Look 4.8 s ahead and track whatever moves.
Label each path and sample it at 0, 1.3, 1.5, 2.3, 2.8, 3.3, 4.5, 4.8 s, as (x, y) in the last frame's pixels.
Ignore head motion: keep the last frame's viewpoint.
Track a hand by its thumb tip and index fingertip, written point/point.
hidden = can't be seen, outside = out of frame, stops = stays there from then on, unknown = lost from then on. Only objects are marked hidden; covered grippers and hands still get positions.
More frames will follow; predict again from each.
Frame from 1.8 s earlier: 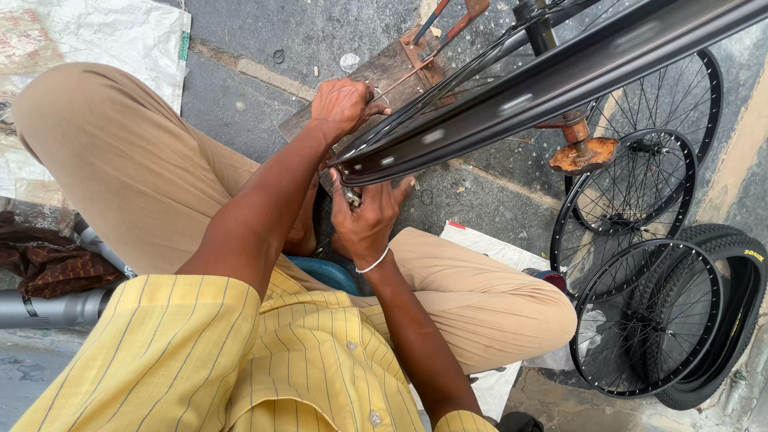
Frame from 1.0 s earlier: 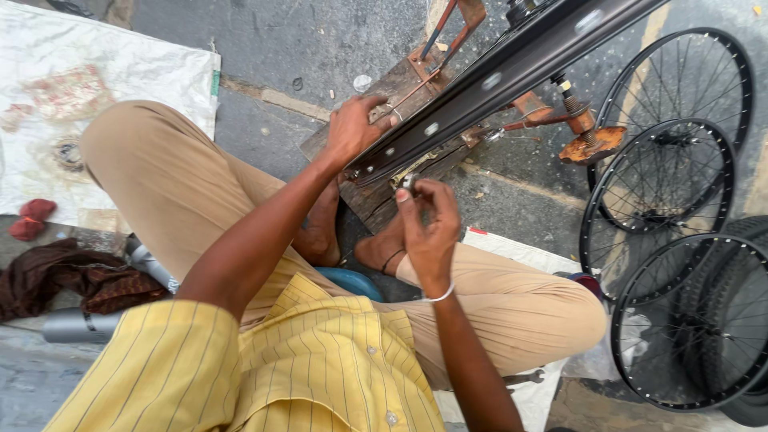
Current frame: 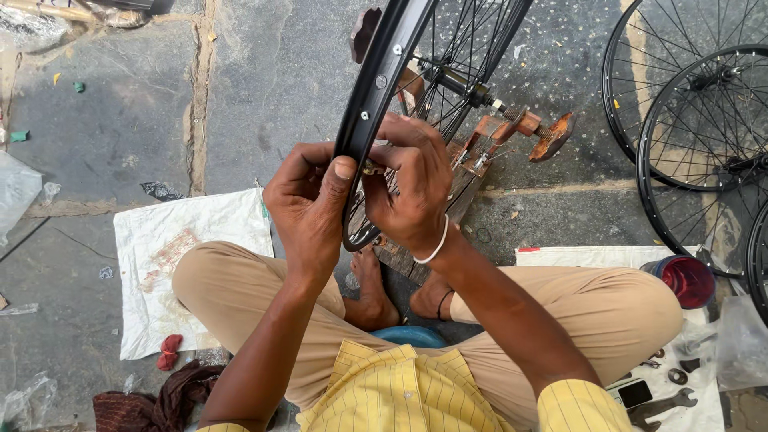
black spoked bicycle wheel: (420, 84) (435, 79) (435, 79) (435, 79) (435, 79) (435, 85) (418, 76) (412, 74)
small round metal spoke wrench: (371, 167) (364, 277) (375, 276) (364, 271) (344, 248) (339, 239) (329, 246) (333, 237)
left hand: (346, 160)/(349, 160) (370, 171)/(352, 177) stops
right hand: (366, 153)/(377, 146) (366, 289)/(373, 278) (376, 283)/(380, 272) (359, 281)/(368, 271) (329, 252)/(341, 238) (321, 229)/(330, 222) (306, 236)/(330, 241) (307, 220)/(336, 237)

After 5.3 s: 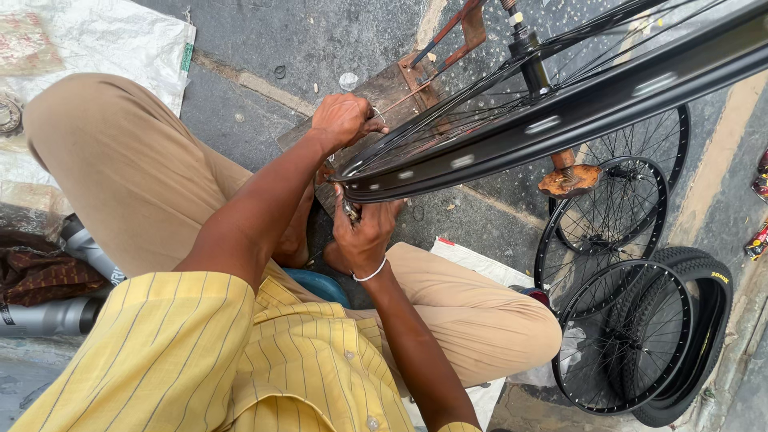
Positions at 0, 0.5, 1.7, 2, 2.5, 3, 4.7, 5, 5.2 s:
black spoked bicycle wheel: (534, 106) (532, 97) (489, 96) (501, 99) (534, 87) (545, 93) (392, 124) stops
small round metal spoke wrench: (352, 210) (384, 203) (461, 177) (473, 173) (488, 188) (502, 204) (411, 168) (389, 156) (386, 159)
left hand: (387, 130)/(364, 124) (388, 132)/(375, 113) outside/(469, 417) outside/(517, 407) (483, 201)/(460, 143) (491, 209)/(472, 160) outside outside (358, 361)/(355, 302)
right hand: (339, 190)/(350, 186) (365, 204)/(377, 198) (449, 155)/(469, 155) (469, 162)/(485, 157) (463, 188)/(487, 138) (479, 170)/(507, 148) (398, 165)/(413, 168) (379, 163)/(389, 156) (378, 167)/(387, 159)

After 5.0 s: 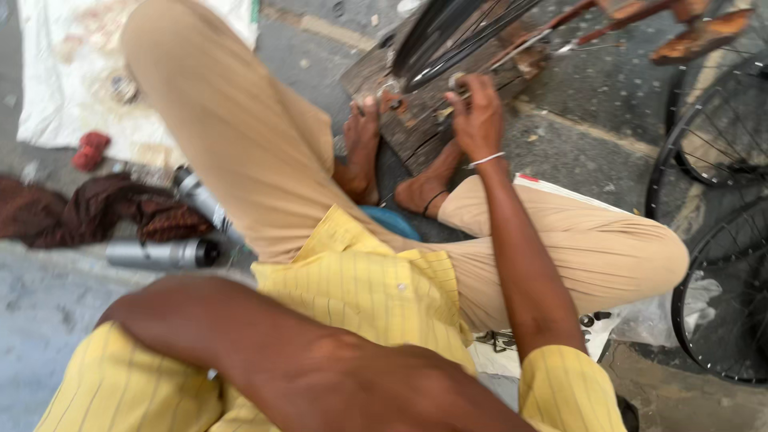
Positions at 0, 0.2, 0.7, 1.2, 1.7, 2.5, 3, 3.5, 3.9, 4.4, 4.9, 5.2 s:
black spoked bicycle wheel: (456, 34) (456, 34) (456, 34) (456, 34) (456, 34) (460, 28) (475, 38) (491, 48) (450, 36) (503, 26) outside outside
small round metal spoke wrench: (458, 84) (456, 90) (465, 86) (464, 87) (465, 89) (467, 87) (471, 90) (465, 91) (466, 89) (477, 86) outside hidden
left hand: outside (424, 276)/(421, 220) (415, 145)/(398, 143) (419, 148)/(403, 145) (417, 127)/(404, 125) (443, 92)/(434, 71) unknown
right hand: (448, 94)/(459, 84) (447, 101)/(457, 91) (457, 95)/(466, 85) (457, 94)/(467, 86) (458, 96)/(466, 88) (460, 95)/(468, 87) (462, 93)/(470, 86) (461, 98)/(469, 89) (459, 98)/(467, 90) (465, 94)/(475, 85) outside outside

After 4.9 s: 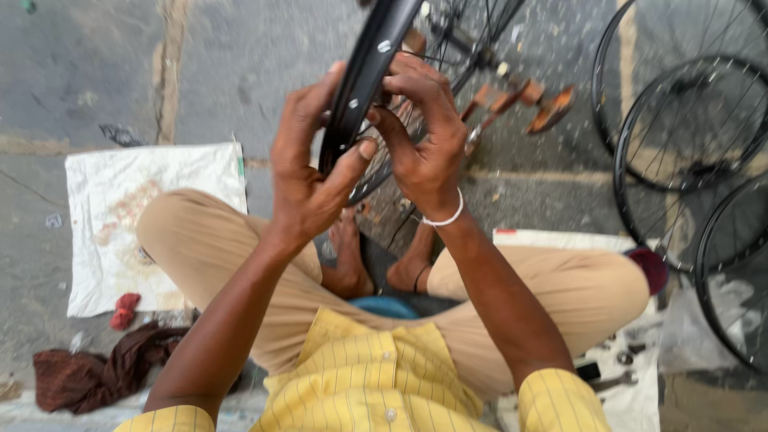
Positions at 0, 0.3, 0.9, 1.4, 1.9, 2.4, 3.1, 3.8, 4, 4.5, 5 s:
black spoked bicycle wheel: (408, 72) (439, 33) (438, 30) (461, 5) (421, 80) (421, 80) (421, 80) (421, 80) (422, 85) (437, 87) (445, 88)
small round metal spoke wrench: (384, 98) hidden hidden hidden (444, 208) (414, 211) (389, 214) (356, 218) (353, 218) (354, 225) (361, 226)
left hand: (372, 145)/(336, 79) (398, 109)/(366, 42) (390, 110)/(358, 64) (440, 43)/outside (291, 165)/(299, 173) (374, 157)/(351, 162) (376, 155)/(356, 164) stops
right hand: (371, 110)/(391, 78) (373, 89)/(381, 23) (375, 91)/(402, 61) (448, 31)/(461, 7) (440, 205)/(442, 208) (413, 214)/(415, 218) (404, 215)/(405, 220) (336, 222)/(351, 203) (328, 212)/(341, 199) (338, 211)/(343, 194) (347, 213)/(351, 197)

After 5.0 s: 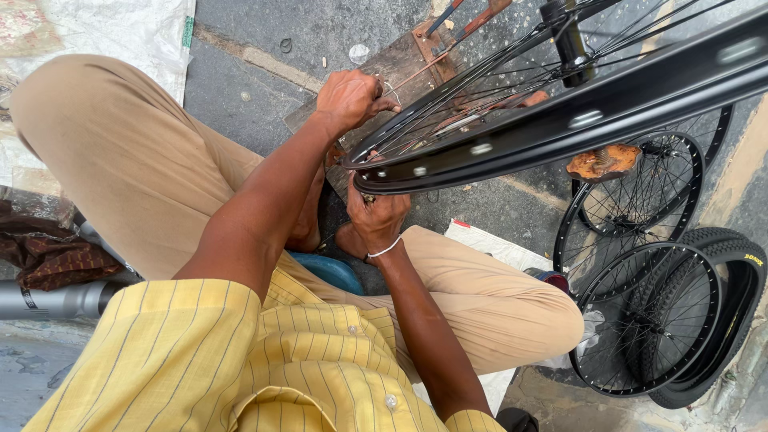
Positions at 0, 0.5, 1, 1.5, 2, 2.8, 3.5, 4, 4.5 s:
black spoked bicycle wheel: (552, 102) (560, 91) (565, 115) (679, 187) (681, 197) (674, 202) (670, 201) (676, 206) (659, 181)
small round metal spoke wrench: (367, 197) (377, 211) (450, 187) (536, 211) (545, 206) (550, 220) (555, 231) (582, 215) (554, 194)
left hand: (399, 109)/(367, 108) (400, 108)/(367, 104) (363, 51)/(388, 59) (523, 200)/(492, 193) (550, 196)/(510, 193) (531, 204)/(495, 205) (524, 218)/(496, 206) (563, 219)/(550, 168) (554, 200)/(535, 149)
right hand: (355, 174)/(370, 160) (361, 205)/(394, 188) (436, 202)/(463, 178) (506, 221)/(570, 189) (510, 228)/(561, 190) (500, 225)/(556, 201) (535, 257)/(539, 220) (550, 222)/(602, 211) (517, 213)/(564, 206)

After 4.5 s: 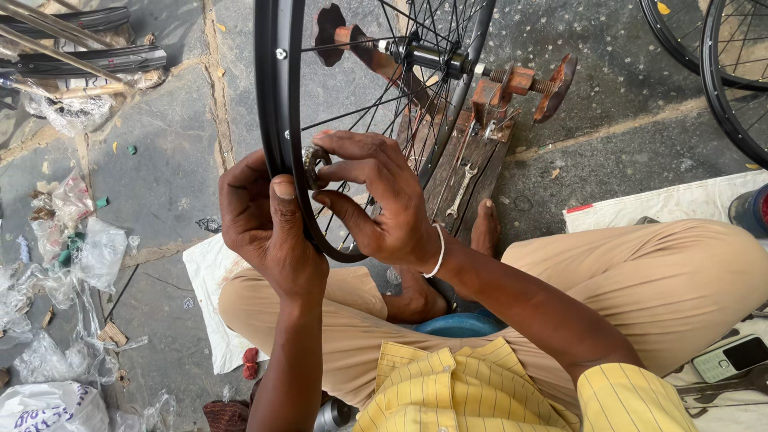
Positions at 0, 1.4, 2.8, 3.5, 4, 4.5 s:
black spoked bicycle wheel: (372, 84) (385, 79) (348, 173) stops
small round metal spoke wrench: (316, 167) (319, 155) (403, 174) stops
left hand: (283, 180)/(273, 160) (283, 153)/(287, 149) (358, 208)/(365, 212) (360, 208)/(366, 215) (362, 208)/(369, 216) (377, 207)/(357, 191)
right hand: (317, 196)/(325, 167) (317, 169)/(305, 138) (402, 183)/(403, 172) stops

